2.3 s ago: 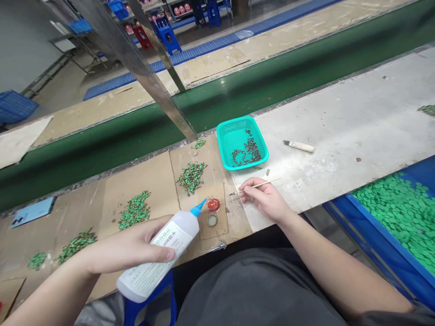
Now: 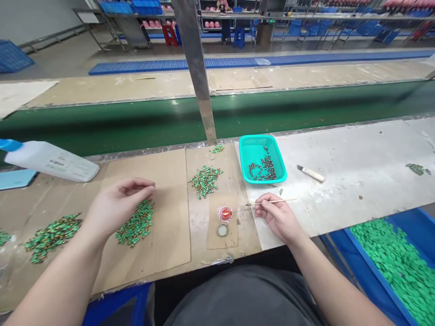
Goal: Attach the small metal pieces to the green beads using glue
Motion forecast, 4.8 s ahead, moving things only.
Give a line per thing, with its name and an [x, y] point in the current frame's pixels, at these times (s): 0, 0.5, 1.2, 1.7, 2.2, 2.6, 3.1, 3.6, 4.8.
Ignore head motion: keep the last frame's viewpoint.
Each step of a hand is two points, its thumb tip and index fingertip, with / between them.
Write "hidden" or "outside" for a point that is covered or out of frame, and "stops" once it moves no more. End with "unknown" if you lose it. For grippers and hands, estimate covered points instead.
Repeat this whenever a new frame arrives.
thin wooden brush: [271, 202] [273, 218] [255, 250] [262, 201] [255, 200] [254, 200] [254, 200] [258, 220] [265, 228]
green bead: hidden [199, 237] [222, 247] [202, 231] [204, 228] [206, 228] [206, 228] [209, 246] [213, 253]
left hand: [161, 184]/[152, 188] [201, 236]/[183, 239] [223, 249]/[221, 247] [200, 232]/[198, 236] [205, 229]/[201, 236] [208, 229]/[203, 237] [208, 228]/[204, 237] [214, 241]/[211, 255] [213, 247]/[211, 258]
right hand: [260, 200]/[257, 204] [250, 214]/[246, 215] [222, 248]/[217, 254] [248, 200]/[242, 205] [242, 201]/[246, 206] [240, 201]/[245, 206] [239, 201]/[246, 206] [240, 227]/[243, 231] [235, 239]/[240, 244]

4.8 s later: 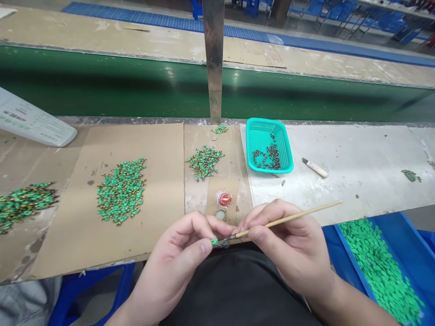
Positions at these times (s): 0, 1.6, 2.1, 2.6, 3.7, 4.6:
thin wooden brush: [280, 221] [271, 147] [255, 147] [277, 146] [303, 214] [290, 229]
green bead: [215, 242] hidden hidden [196, 224] [238, 223] [242, 235]
small dark metal cap: hidden hidden hidden hidden [266, 219] [249, 234]
right hand: [244, 230]/[250, 235] [256, 144]/[255, 147] [246, 157]/[248, 152] [256, 148]/[261, 149] [260, 229]/[270, 221] [237, 251]/[250, 242]

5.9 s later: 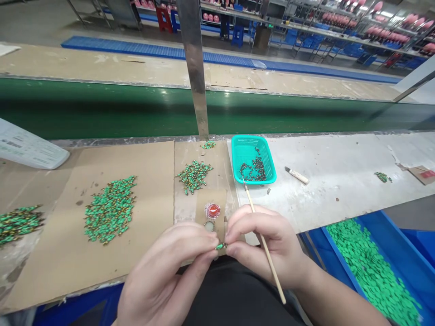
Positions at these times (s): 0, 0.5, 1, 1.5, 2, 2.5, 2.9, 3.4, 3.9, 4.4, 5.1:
thin wooden brush: [263, 240] [260, 244] [259, 243] [257, 242] [257, 242] [258, 242] [261, 241] [255, 235] [257, 232] [279, 221] [277, 222]
small dark metal cap: [225, 245] [222, 246] [222, 245] [222, 245] [222, 245] [222, 244] [224, 242] [221, 238] [223, 235] hidden hidden
left hand: [200, 249]/[218, 250] [202, 249]/[217, 252] [202, 249]/[217, 250] [202, 249]/[217, 250] [203, 249]/[218, 249] [203, 249]/[216, 249] [203, 248]/[216, 248] [221, 238]/[213, 256] [225, 234]/[224, 259] [197, 195]/[188, 206] [142, 176]/[136, 170]
right hand: [222, 249]/[226, 252] [217, 249]/[221, 253] [217, 248]/[220, 252] [217, 249]/[220, 252] [217, 249]/[220, 252] [218, 250]/[222, 252] [221, 247]/[223, 248] [218, 240]/[222, 246] [220, 232]/[224, 238] [261, 203]/[241, 221] [263, 207]/[247, 215]

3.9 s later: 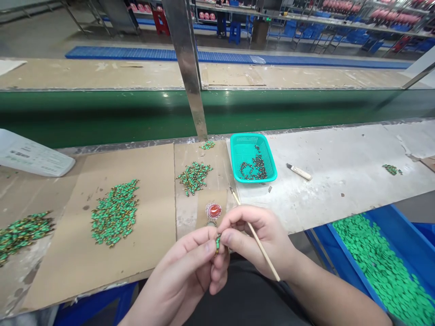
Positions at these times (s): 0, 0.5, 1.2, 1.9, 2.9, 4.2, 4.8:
thin wooden brush: [254, 233] [277, 220] [278, 221] [269, 217] [257, 202] [245, 197] [242, 200]
left hand: [222, 236]/[223, 260] [196, 197]/[189, 208] [144, 179]/[138, 173] [134, 179]/[129, 178] [195, 229]/[196, 233] [200, 236]/[194, 243] [199, 233]/[192, 241]
right hand: [215, 234]/[221, 240] [258, 203]/[240, 222] [263, 206]/[248, 215] [247, 208]/[243, 214] [240, 201]/[234, 204] [235, 201]/[234, 203] [230, 205]/[233, 207]

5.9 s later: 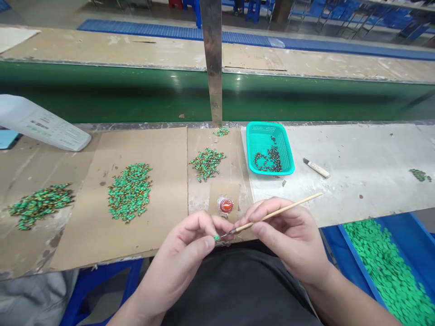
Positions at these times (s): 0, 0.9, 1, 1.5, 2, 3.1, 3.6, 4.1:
thin wooden brush: [272, 215] [279, 220] [279, 219] [278, 220] [281, 220] [286, 153] [261, 148] [277, 156]
green bead: [217, 237] [219, 242] [218, 243] [218, 244] [218, 245] hidden hidden [206, 219]
right hand: [249, 225]/[252, 224] [246, 236]/[250, 233] [247, 234]/[252, 233] [246, 234]/[250, 234] [248, 236]/[252, 235] [273, 147]/[267, 151] [251, 157]/[253, 152] [255, 161]/[256, 163]

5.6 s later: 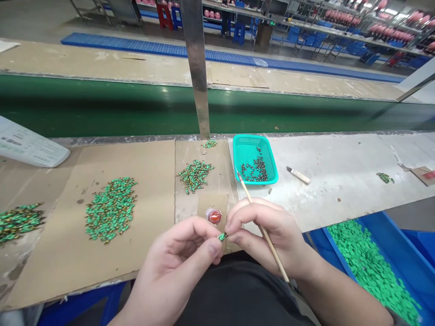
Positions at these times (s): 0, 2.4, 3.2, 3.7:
thin wooden brush: [262, 227] [271, 242] [267, 240] [264, 237]
green bead: [222, 237] [232, 260] [226, 252] [224, 249]
small dark metal cap: [226, 235] [235, 259] [230, 251] [228, 248]
left hand: [226, 238]/[221, 252] [203, 274]/[227, 268] [202, 259]/[220, 259] [203, 250]/[220, 255]
right hand: [224, 237]/[229, 241] [232, 267]/[230, 267] [227, 255]/[230, 259] [224, 251]/[229, 256]

